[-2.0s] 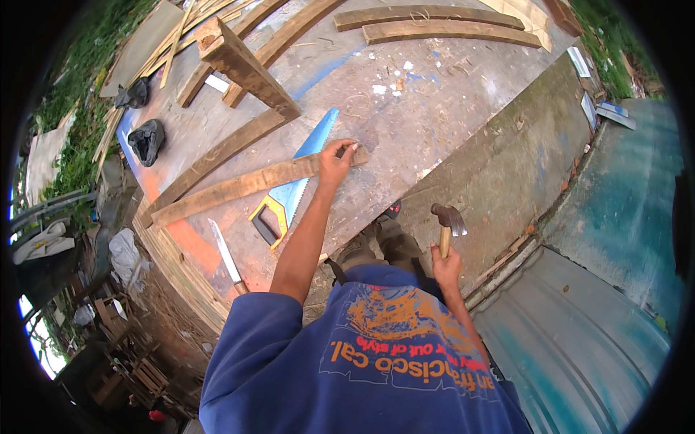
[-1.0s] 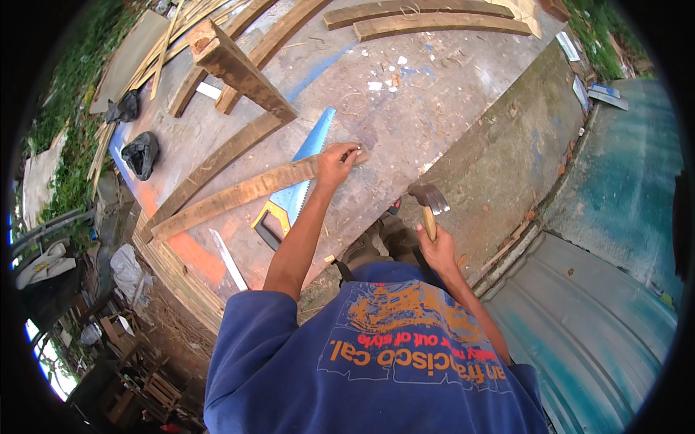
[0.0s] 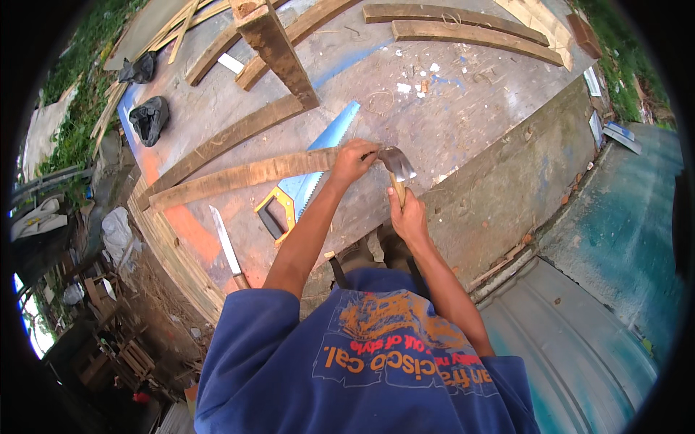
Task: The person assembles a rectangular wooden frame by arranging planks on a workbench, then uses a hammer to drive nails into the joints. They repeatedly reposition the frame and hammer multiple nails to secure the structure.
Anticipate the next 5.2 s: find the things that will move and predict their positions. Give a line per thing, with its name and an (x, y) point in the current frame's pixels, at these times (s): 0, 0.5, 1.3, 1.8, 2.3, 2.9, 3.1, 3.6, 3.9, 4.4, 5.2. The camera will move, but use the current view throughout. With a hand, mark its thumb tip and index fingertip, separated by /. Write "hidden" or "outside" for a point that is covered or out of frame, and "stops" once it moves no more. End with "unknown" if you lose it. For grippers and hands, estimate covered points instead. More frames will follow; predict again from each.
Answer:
claw hammer with wooden handle: (397, 177) (398, 172) (407, 174) (400, 169) (403, 182) (406, 194) (417, 191) (431, 202) (421, 194) (422, 215) (440, 206)
left hand: (376, 156)/(378, 148) (376, 154)/(377, 145) (365, 140)/(368, 133) (365, 136)/(365, 119) (367, 140)/(370, 121) (343, 133)/(339, 117) (342, 136)/(341, 117) (344, 134)/(344, 115) stops
right hand: (391, 191)/(399, 198) (390, 184)/(398, 195) (399, 187)/(405, 199) (394, 182)/(401, 193) (393, 194)/(398, 199) (404, 209)/(399, 221) (403, 204)/(398, 211) (396, 209)/(396, 211) (402, 209)/(395, 217) (390, 209)/(392, 210) (402, 204)/(402, 207)

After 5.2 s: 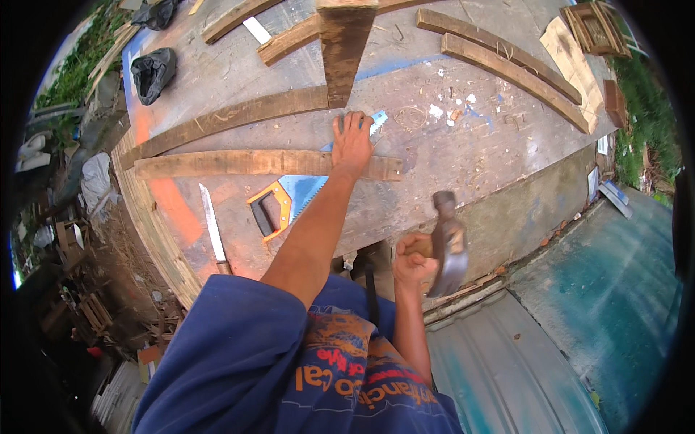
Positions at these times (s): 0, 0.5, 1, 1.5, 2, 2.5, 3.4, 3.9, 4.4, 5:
claw hammer with wooden handle: (443, 245) (409, 194) (432, 214) (441, 247) (440, 264) (424, 257) (392, 223) (235, 276) (270, 327) (162, 269)
long notched wooden plank: (267, 163) (255, 161) (264, 161) (268, 163) (243, 197) (156, 81) (156, 213) (78, 279) (79, 288) (90, 260)
left hand: (365, 138)/(371, 121) (369, 135)/(374, 118) (368, 135)/(373, 118) (377, 178)/(378, 149) (352, 180)/(365, 146) (245, 62)/outside (200, 196)/(180, 155) unknown
right hand: (408, 235)/(405, 235) (396, 207)/(394, 215) (402, 219)/(393, 222) (431, 261)/(417, 273) (434, 274)/(414, 281) (416, 266)/(400, 276) (371, 237)/(370, 250) (178, 277)/(193, 257) (166, 296)/(155, 284) (150, 290)/(149, 274)

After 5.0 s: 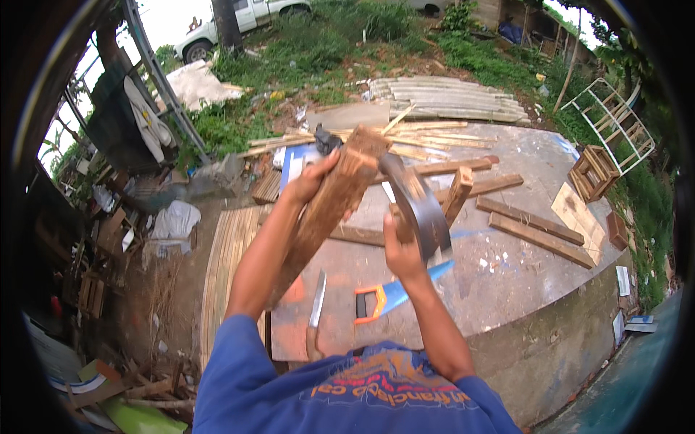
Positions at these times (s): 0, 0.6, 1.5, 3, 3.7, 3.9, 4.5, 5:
claw hammer with wooden handle: (412, 215) (405, 207) (474, 255) (476, 249) (492, 242) (489, 240) (505, 199) (494, 187)
long notched wooden plank: (329, 206) (343, 216) (354, 235) (361, 294) (326, 220) (338, 203) (347, 157) (353, 148)
left hand: (335, 148)/(366, 174) (344, 147)/(371, 180) (375, 177)/(400, 215) (284, 330)/(286, 329) (295, 233)/(310, 201) (347, 202)/(355, 187) (337, 148)/(347, 141) (347, 140)/(354, 135)
right hand: (384, 227)/(385, 224) (398, 222)/(401, 235) (443, 249)/(438, 269) (445, 246)/(449, 257) (475, 236)/(473, 243) (475, 234)/(470, 241) (490, 191)/(485, 200) (475, 181)/(473, 187)

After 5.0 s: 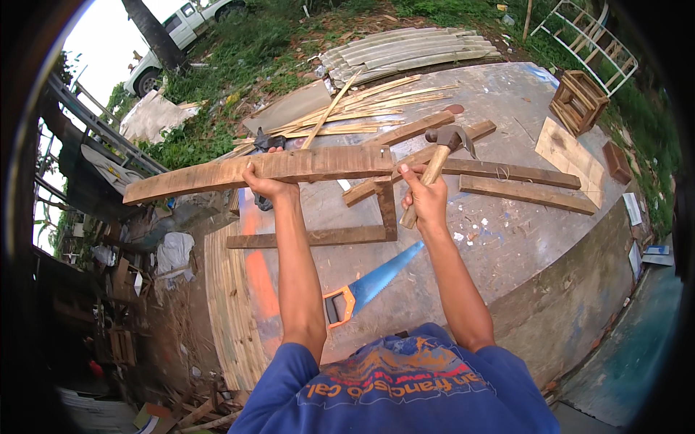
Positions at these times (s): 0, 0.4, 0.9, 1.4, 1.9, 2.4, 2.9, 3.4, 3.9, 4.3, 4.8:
claw hammer with wooden handle: (435, 165) (426, 156) (424, 158) (419, 161) (448, 162) (423, 158) (416, 145) (397, 114) (413, 102) (429, 100) (404, 157)
long notched wooden plank: (261, 168) (267, 171) (278, 173) (300, 177) (288, 182) (279, 179) (275, 177) (274, 178) (274, 174) (276, 174) (279, 171)
left hand: (248, 166)/(261, 152) (250, 169)/(262, 155) (254, 174)/(268, 159) (251, 183)/(266, 169) (253, 181)/(269, 166) (261, 178)/(275, 162) (265, 175)/(279, 158) (266, 173)/(279, 158) (268, 168)/(280, 156) stops
right hand: (405, 166)/(409, 171) (392, 163)/(398, 162) (392, 165)/(394, 163) (384, 168)/(394, 168) (429, 170)/(427, 179) (423, 178)/(429, 184) (414, 160)/(427, 165) (396, 140)/(412, 139) (402, 134)/(420, 142) (409, 142)/(427, 146) (407, 161)/(430, 170)

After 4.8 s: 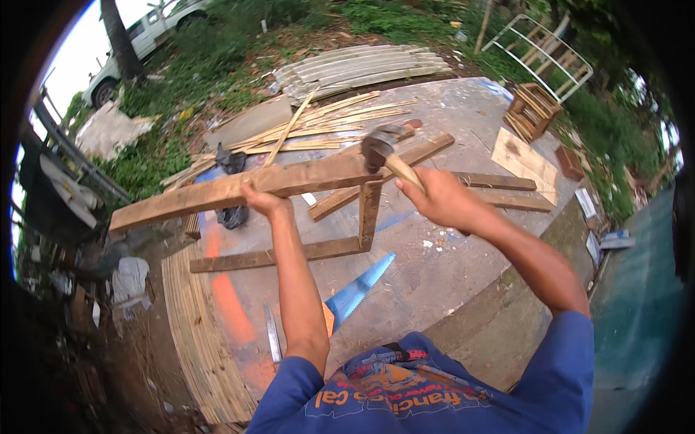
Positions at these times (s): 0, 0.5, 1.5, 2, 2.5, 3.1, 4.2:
claw hammer with wooden handle: (397, 167) (412, 151) (409, 167) (412, 174) (402, 178) (401, 173) (419, 269)
left hand: (243, 181)/(253, 167) (243, 182)/(252, 168) (248, 183)/(253, 171) (250, 186)/(258, 173) (247, 187)/(253, 175) (246, 186)/(253, 173) (256, 264)/(272, 255)
right hand: (403, 170)/(419, 178) (412, 160)/(421, 174) (416, 172)/(418, 206) (424, 175)/(422, 204) (425, 175)/(422, 203) (414, 178)/(425, 211) (406, 285)/(401, 299)

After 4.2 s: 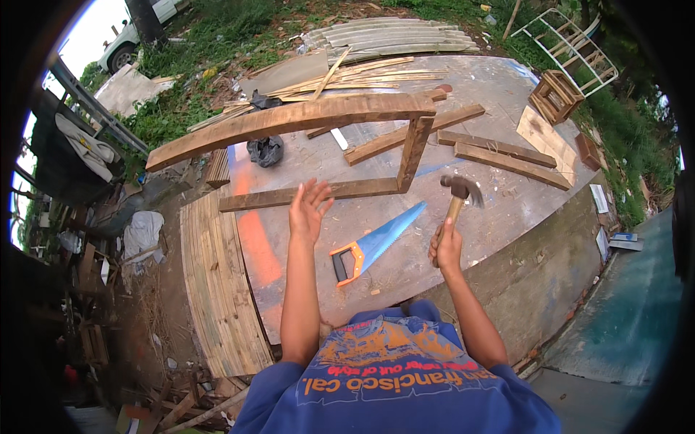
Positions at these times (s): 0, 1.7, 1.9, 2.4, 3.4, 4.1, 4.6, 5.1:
claw hammer with wooden handle: (455, 208) (425, 248) stops
small black plastic bag: (265, 150) (265, 150) (265, 150) (277, 188) (304, 263) (302, 272) stops
left hand: (301, 186)/(316, 182) (261, 253)/(266, 252) (245, 262)/(250, 261) (248, 256)/(252, 253) (285, 285)/(277, 273) (291, 282)/(286, 275) (283, 274)/(271, 262) (271, 262)/(274, 262)
right hand: (445, 219)/(438, 234) (274, 192)/(280, 170) (271, 178)/(279, 154) (264, 149)/(267, 139) (280, 305)/(282, 301) (293, 274)/(295, 270) (288, 272)/(288, 259) (278, 269)/(281, 264)

